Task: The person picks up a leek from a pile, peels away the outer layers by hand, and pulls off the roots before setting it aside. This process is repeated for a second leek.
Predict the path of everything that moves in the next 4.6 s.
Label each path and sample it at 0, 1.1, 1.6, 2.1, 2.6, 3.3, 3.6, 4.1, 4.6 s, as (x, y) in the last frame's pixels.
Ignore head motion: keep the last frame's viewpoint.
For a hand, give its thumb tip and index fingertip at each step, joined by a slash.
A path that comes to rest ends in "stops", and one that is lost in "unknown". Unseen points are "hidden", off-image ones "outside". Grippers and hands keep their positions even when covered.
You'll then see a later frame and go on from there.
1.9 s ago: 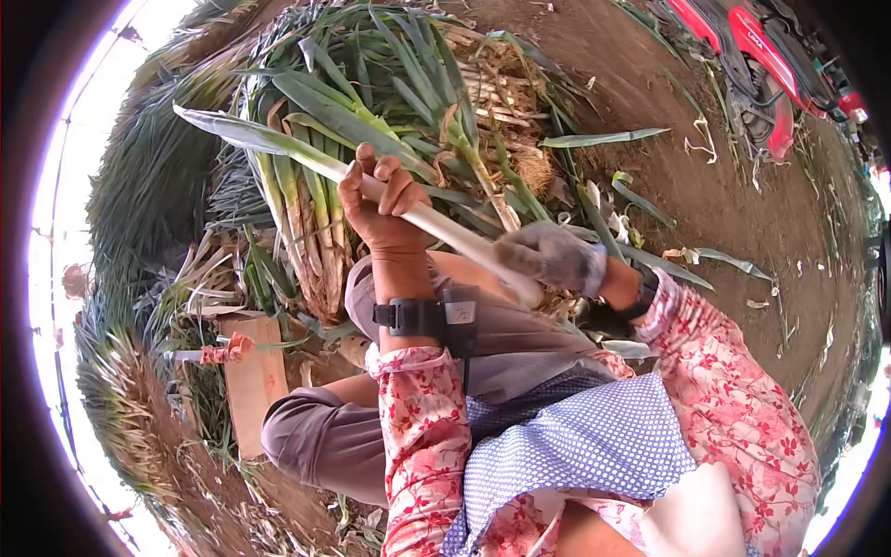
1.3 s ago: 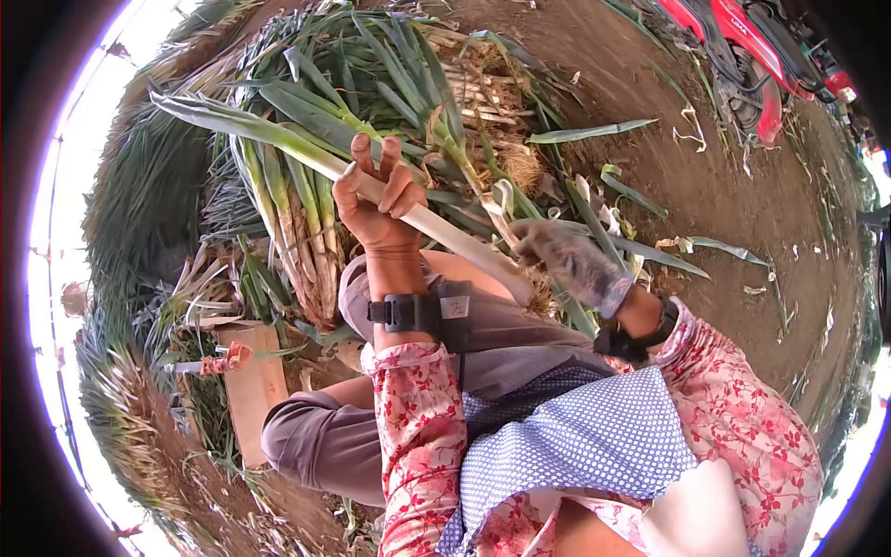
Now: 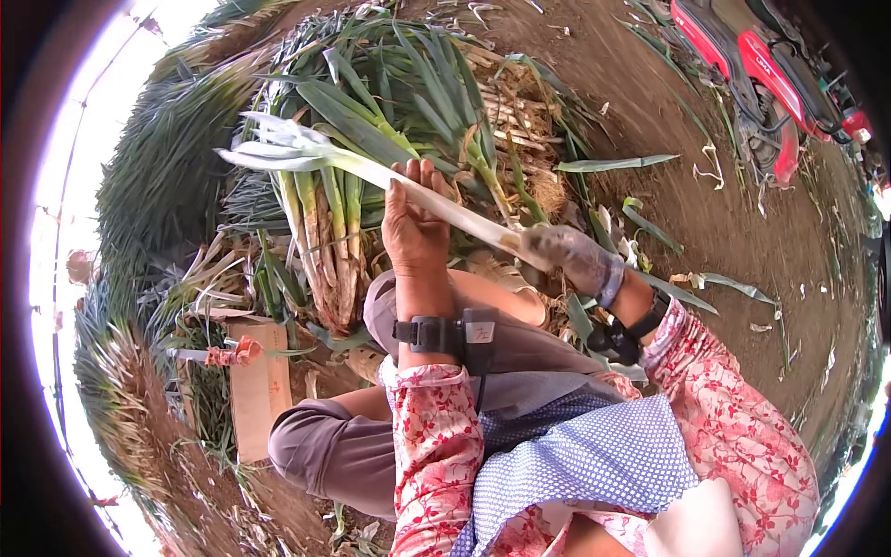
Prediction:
slender leek with short leaves: (404, 187) (392, 196) (398, 202) (407, 203) (320, 216) (142, 309) hidden hidden hidden
leek with fanned green leaves: (482, 164) (482, 164) (482, 164) (482, 164) (482, 164) (482, 164) (482, 164) (489, 168) (505, 136)
left hand: (388, 184)/(399, 169) (449, 195)/(460, 214) (499, 185)/(509, 208) (405, 208)/(398, 210) (353, 205)/(354, 212) (167, 271)/(179, 260) (325, 140)/(357, 121) (427, 166)/(443, 161) (478, 166)/(469, 165)
right hand: (522, 236)/(511, 253) (517, 251)/(519, 224) (503, 242)/(501, 218) (494, 193)/(482, 201) (567, 223)/(562, 233) (574, 281)/(577, 294) (570, 290)/(581, 298) (516, 266)/(535, 261) (577, 261)/(583, 238)

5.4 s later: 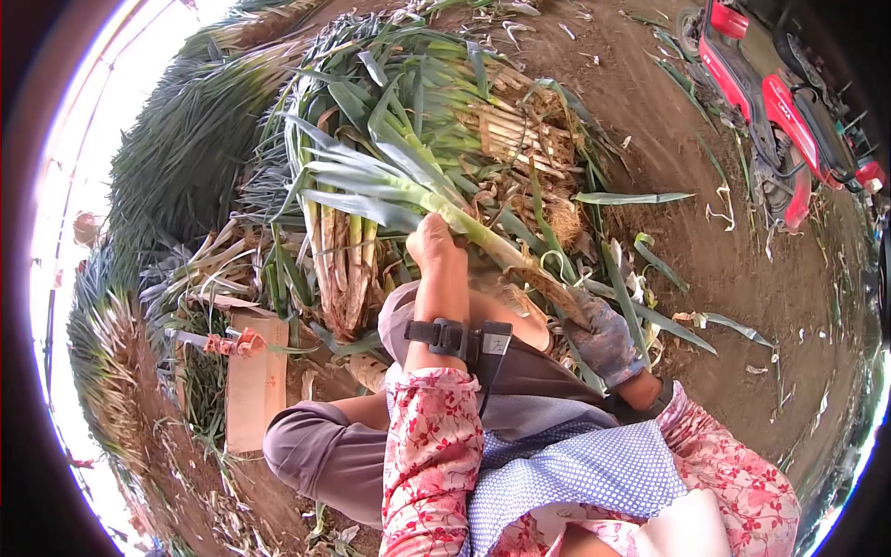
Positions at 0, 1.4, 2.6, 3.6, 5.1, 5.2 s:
leek with fanned green leaves: (466, 226) (474, 208) (485, 194) (540, 160) (512, 159) (495, 167)
left hand: (439, 212)/(439, 205) (458, 206)/(462, 202) (465, 195)/(464, 192) (587, 314)/(595, 314) (503, 199)/(514, 210) (450, 177)/(488, 175)
right hand: (569, 327)/(574, 293) (613, 353)/(574, 344) (588, 327)/(579, 323) (580, 243)/(563, 232) (579, 285)/(568, 258) (577, 284)/(566, 260)

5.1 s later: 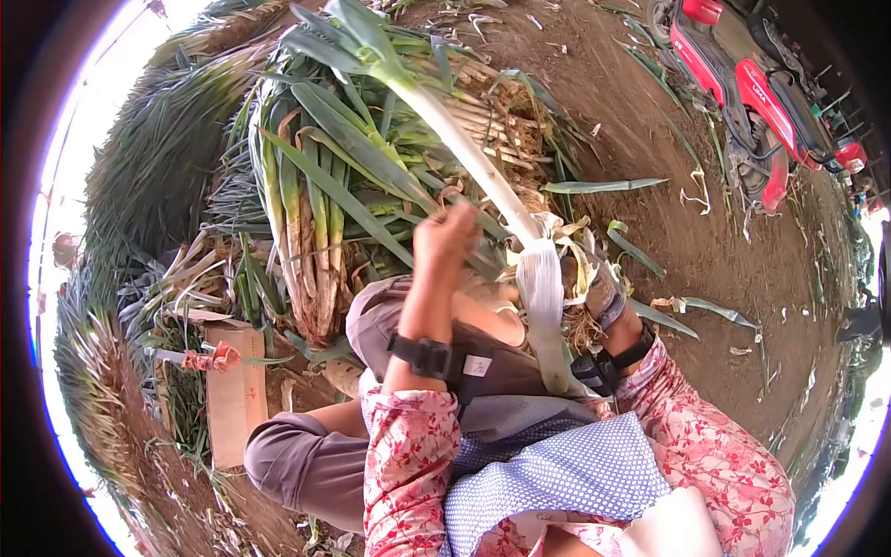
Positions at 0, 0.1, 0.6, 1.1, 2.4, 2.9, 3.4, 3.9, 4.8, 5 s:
leek with fanned green leaves: (466, 153) (448, 163) (382, 189) (405, 198) (393, 192) (374, 196) (383, 210) (389, 200) (396, 214) (394, 213)
left hand: (464, 195)/(476, 205) (406, 175)/(447, 171) (367, 190)/(387, 171) (370, 183)/(390, 162) (386, 183)/(383, 171) (372, 190)/(361, 181) (355, 194)/(366, 190) (374, 192)/(377, 183) (353, 192)/(377, 192) (358, 190)/(367, 186)
right hand: (547, 281)/(533, 253) (544, 280)/(531, 255) (494, 294)/(488, 270) (611, 326)/(605, 310) (470, 265)/(475, 254) (472, 260)/(475, 246) (578, 216)/(578, 209) (482, 261)/(480, 249) (573, 274)/(577, 241) (506, 298)/(511, 268)

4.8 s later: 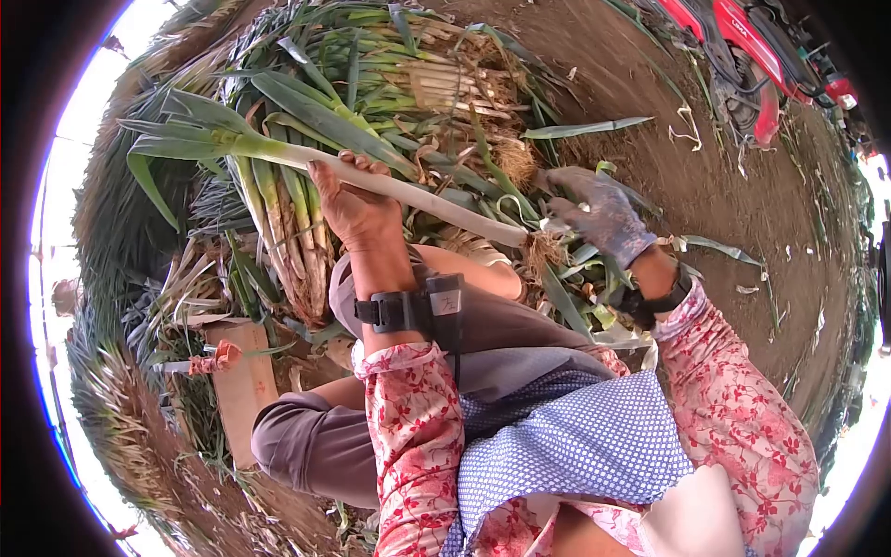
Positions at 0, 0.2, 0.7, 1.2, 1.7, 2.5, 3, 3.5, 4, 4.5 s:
leek with fanned green leaves: (359, 177) (356, 176) (342, 160) (349, 171) (357, 170) (104, 301) hidden hidden hidden hidden
left hand: (312, 163)/(337, 158) (317, 160)/(328, 155) (338, 151)/(337, 142) (335, 156)/(338, 158) (344, 151)/(335, 147) (86, 302)/(92, 299) (193, 194)/(211, 167) (398, 153)/(401, 144) (391, 156)/(399, 146) (359, 170)/(368, 164)
right hand: (555, 213)/(556, 178) (486, 245)/(488, 214) (471, 249)/(474, 239) (464, 257)/(481, 245) (481, 253)/(479, 246) (597, 306)/(606, 295) (568, 288)/(576, 269) (435, 191)/(430, 172) (671, 326)/(677, 321) (467, 211)/(475, 206)

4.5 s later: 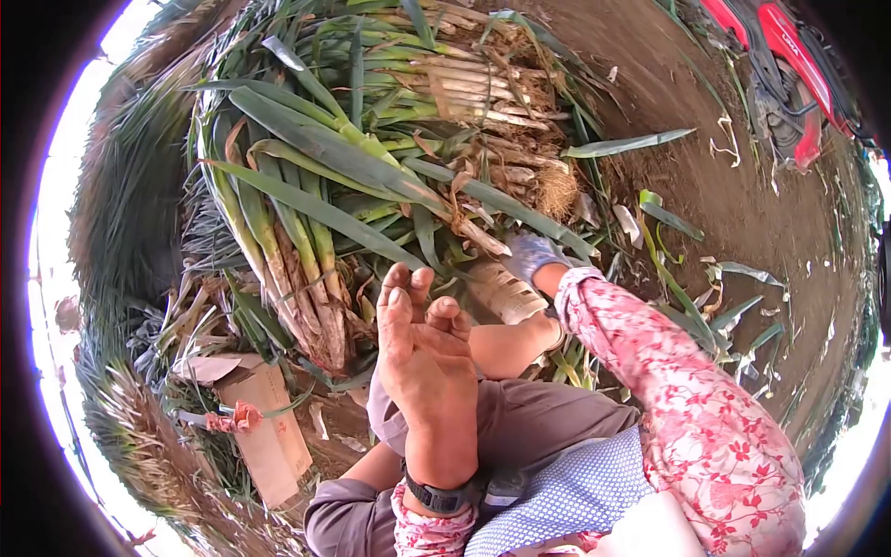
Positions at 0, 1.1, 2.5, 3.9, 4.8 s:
thick leek with broad leaves: (414, 189) (531, 284) (491, 355) (571, 227) (527, 305)
left hand: (394, 297)/(402, 270) (479, 239)/(478, 227) (378, 258)/(414, 261) (550, 252)/(526, 242) (547, 270)/(572, 274)
right hand: (507, 257)/(514, 247) (620, 406)/(613, 358) (626, 448)/(614, 409) (651, 392)/(628, 365) (640, 411)/(611, 390)

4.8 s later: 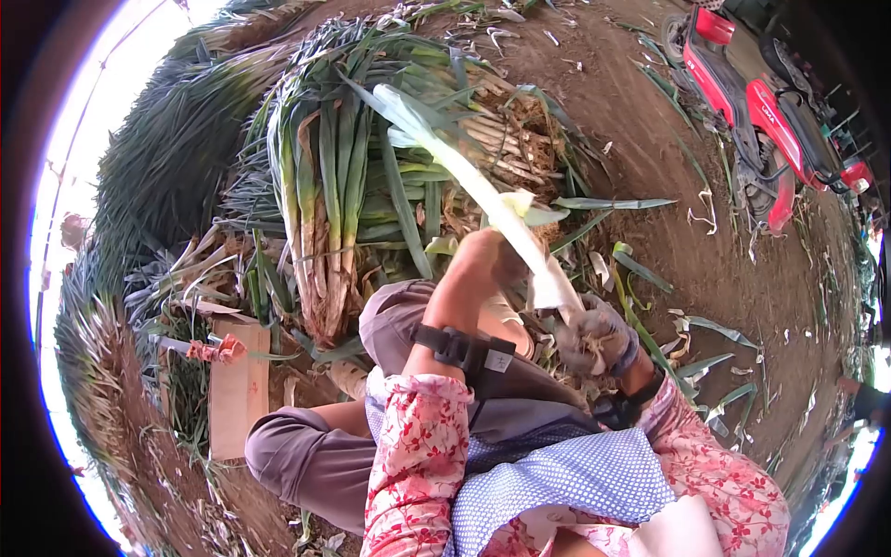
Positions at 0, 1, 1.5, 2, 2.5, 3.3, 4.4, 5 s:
thick leek with broad leaves: (490, 202) (540, 171) (481, 208) (467, 215) (480, 196) (472, 194) (457, 209) (448, 228)
left hand: (512, 224)/(528, 231) (540, 319)/(556, 297) (473, 197)/(481, 202) (463, 207)/(457, 220) (607, 321)/(602, 323) (492, 230)/(498, 231) (444, 198)/(477, 203) (413, 207)/(454, 202)
right hand: (574, 323)/(553, 317) (574, 250)/(564, 251) (563, 329)/(566, 304) (573, 333)/(577, 311) (566, 300)/(562, 285) (554, 299)/(555, 262) (543, 301)/(545, 273) (489, 254)/(472, 256)

